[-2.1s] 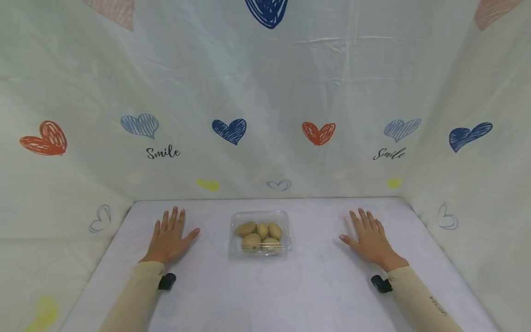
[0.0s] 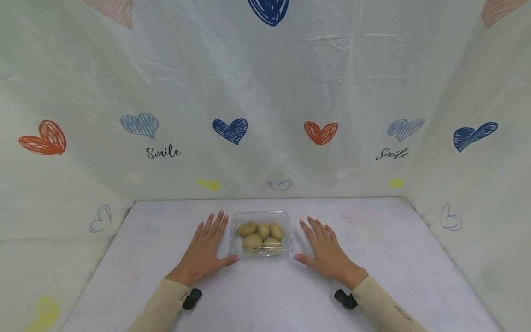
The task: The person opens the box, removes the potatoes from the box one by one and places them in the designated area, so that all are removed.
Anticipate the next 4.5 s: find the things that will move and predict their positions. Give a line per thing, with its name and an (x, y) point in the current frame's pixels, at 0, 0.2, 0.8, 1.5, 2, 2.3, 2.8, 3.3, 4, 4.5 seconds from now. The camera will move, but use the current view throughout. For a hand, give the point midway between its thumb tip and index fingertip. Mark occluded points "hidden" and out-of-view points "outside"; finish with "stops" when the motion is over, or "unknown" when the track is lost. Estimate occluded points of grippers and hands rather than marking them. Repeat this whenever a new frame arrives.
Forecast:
left hand: (228, 239) (234, 239) (240, 240) stops
right hand: (296, 241) (291, 242) (281, 242) (278, 241) stops

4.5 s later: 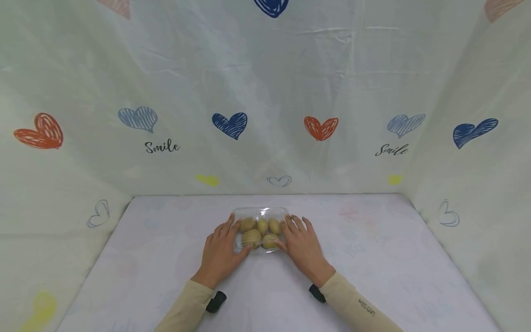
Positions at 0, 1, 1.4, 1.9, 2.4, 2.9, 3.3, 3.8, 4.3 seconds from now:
left hand: (242, 237) (240, 240) (239, 241) (236, 243) (235, 242) (236, 241) (233, 233) (227, 235) (227, 234)
right hand: (275, 235) (277, 239) (277, 239) (278, 239) (278, 238) (280, 236) (282, 228) (284, 215) (286, 206)

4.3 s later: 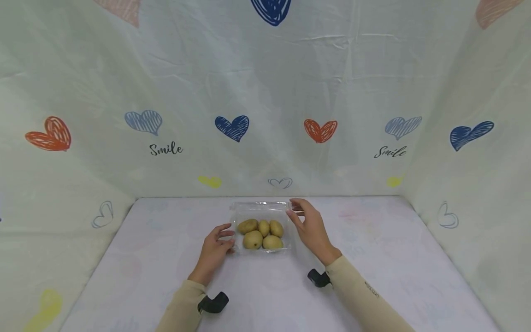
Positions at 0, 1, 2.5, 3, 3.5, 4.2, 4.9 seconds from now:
right hand: (286, 207) (286, 201) (283, 205) (283, 203) (281, 210) (271, 230) (272, 231)

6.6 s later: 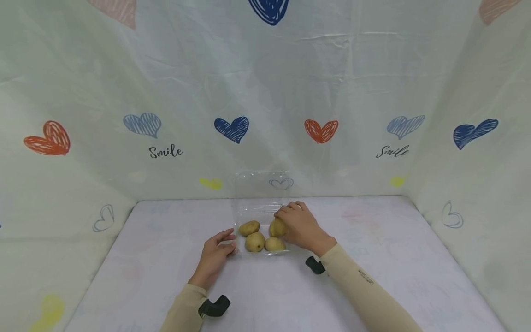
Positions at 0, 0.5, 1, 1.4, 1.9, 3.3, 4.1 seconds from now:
oval yellow potato: (280, 226) (293, 220) (308, 220) (315, 222) (318, 222) (322, 222) (325, 222)
right hand: (277, 228) (289, 223) (305, 223) (313, 225) (315, 225) (314, 221) (283, 228)

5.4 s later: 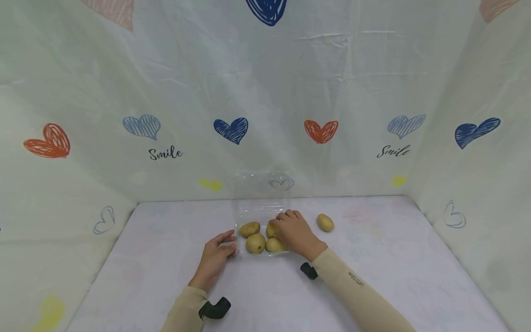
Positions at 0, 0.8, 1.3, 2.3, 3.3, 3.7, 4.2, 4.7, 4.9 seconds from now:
small yellow potato: (271, 230) (273, 232) (274, 233) (297, 221) (329, 238) stops
right hand: (271, 232) (273, 229) (273, 231) (295, 225) (329, 241) (330, 243) (330, 244) (330, 239) (314, 235)

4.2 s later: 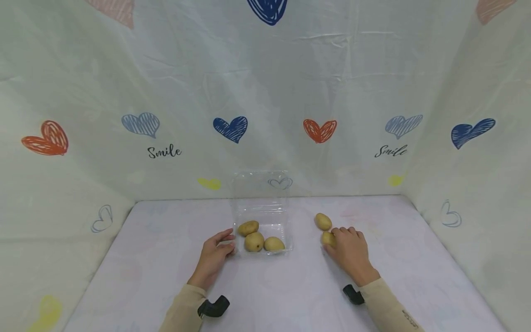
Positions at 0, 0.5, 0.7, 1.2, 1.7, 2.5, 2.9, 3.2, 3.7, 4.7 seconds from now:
large yellow potato: (274, 244) (274, 244) (274, 244) (274, 244) (274, 244) (273, 242) (273, 239) (274, 239) (273, 238) (291, 226)
right hand: (328, 243) (328, 238) (312, 234) (278, 239) (271, 245) (268, 245) (267, 238) (268, 238) (268, 237) (287, 230)

